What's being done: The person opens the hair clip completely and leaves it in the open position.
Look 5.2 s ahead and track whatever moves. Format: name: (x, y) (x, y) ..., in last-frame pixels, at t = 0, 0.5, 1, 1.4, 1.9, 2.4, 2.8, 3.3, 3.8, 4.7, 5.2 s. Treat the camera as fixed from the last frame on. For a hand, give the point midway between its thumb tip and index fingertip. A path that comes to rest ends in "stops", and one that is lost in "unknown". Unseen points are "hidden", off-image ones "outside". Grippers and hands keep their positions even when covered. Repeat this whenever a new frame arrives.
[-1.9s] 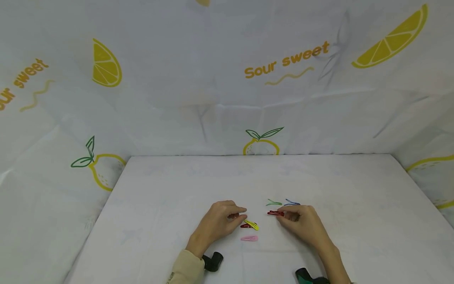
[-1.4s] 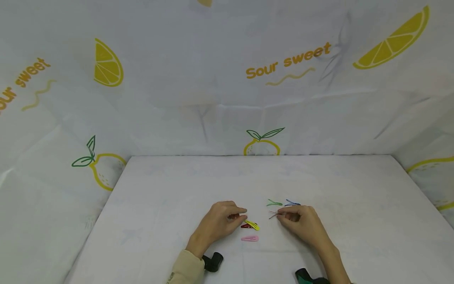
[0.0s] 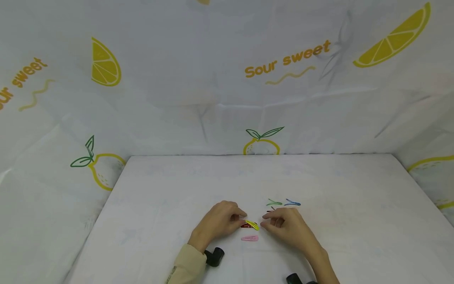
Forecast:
yellow hair clip: (253, 225) (252, 224) (252, 224) (253, 224) (253, 221) (252, 218) (251, 216) stops
right hand: (268, 224) (261, 230) (261, 230) (262, 230) (261, 227) (255, 222) (254, 219) stops

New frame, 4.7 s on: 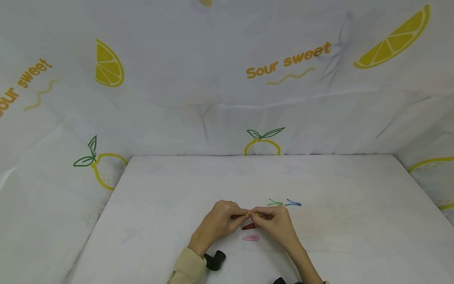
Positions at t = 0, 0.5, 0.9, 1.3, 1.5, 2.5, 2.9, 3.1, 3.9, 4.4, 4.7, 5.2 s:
yellow hair clip: (251, 214) (251, 214) (252, 213) (251, 213) (252, 213) (255, 215) (271, 212) (283, 211) (293, 212) stops
right hand: (254, 217) (254, 216) (255, 216) (254, 215) (255, 216) (262, 220) (276, 217) (290, 217) (302, 218) (305, 218) (305, 218) (295, 217)

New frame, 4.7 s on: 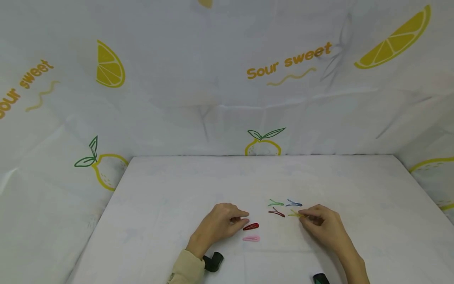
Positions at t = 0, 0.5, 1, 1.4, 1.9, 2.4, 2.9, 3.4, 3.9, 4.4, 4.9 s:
red hair clip: (251, 226) (251, 226) (251, 226) (251, 226) (251, 226) (251, 224) (250, 219) (250, 218) (251, 218) (251, 218) (258, 220)
left hand: (254, 220) (253, 221) (252, 225) (253, 228) (254, 229) (256, 228) (257, 223) (257, 222) (256, 221) (256, 221) (262, 224)
right hand: (306, 218) (296, 218) (270, 223) (260, 227) (257, 229) (257, 229) (255, 223) (255, 221) (254, 221) (256, 222) (266, 224)

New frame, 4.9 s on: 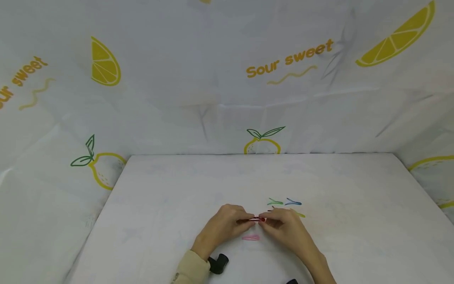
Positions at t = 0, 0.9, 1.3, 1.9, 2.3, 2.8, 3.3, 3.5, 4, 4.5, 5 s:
red hair clip: (258, 219) (273, 220) stops
pink hair clip: (251, 237) (251, 237) (251, 237) (251, 237) (251, 237) (251, 237) (252, 238) (252, 238) (252, 229) (251, 224) (251, 223)
left hand: (261, 224) (274, 224) (275, 222) (272, 221) (259, 224) (252, 236) (253, 240) (254, 240) (255, 231) (254, 227) (255, 225)
right hand: (265, 223) (285, 226) (288, 224) (289, 224) (282, 224) (261, 236) (257, 241) (256, 242) (256, 232) (256, 228) (256, 227)

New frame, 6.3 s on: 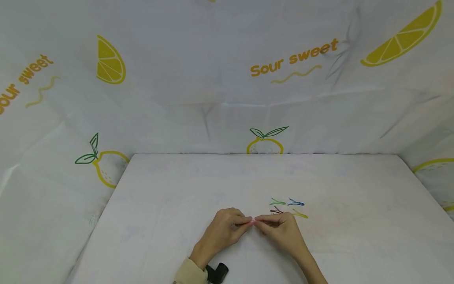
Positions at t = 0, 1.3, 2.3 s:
pink hair clip: (254, 221) (260, 220) (282, 224)
left hand: (258, 223) (262, 224) (281, 228)
right hand: (258, 223) (270, 225) (294, 229)

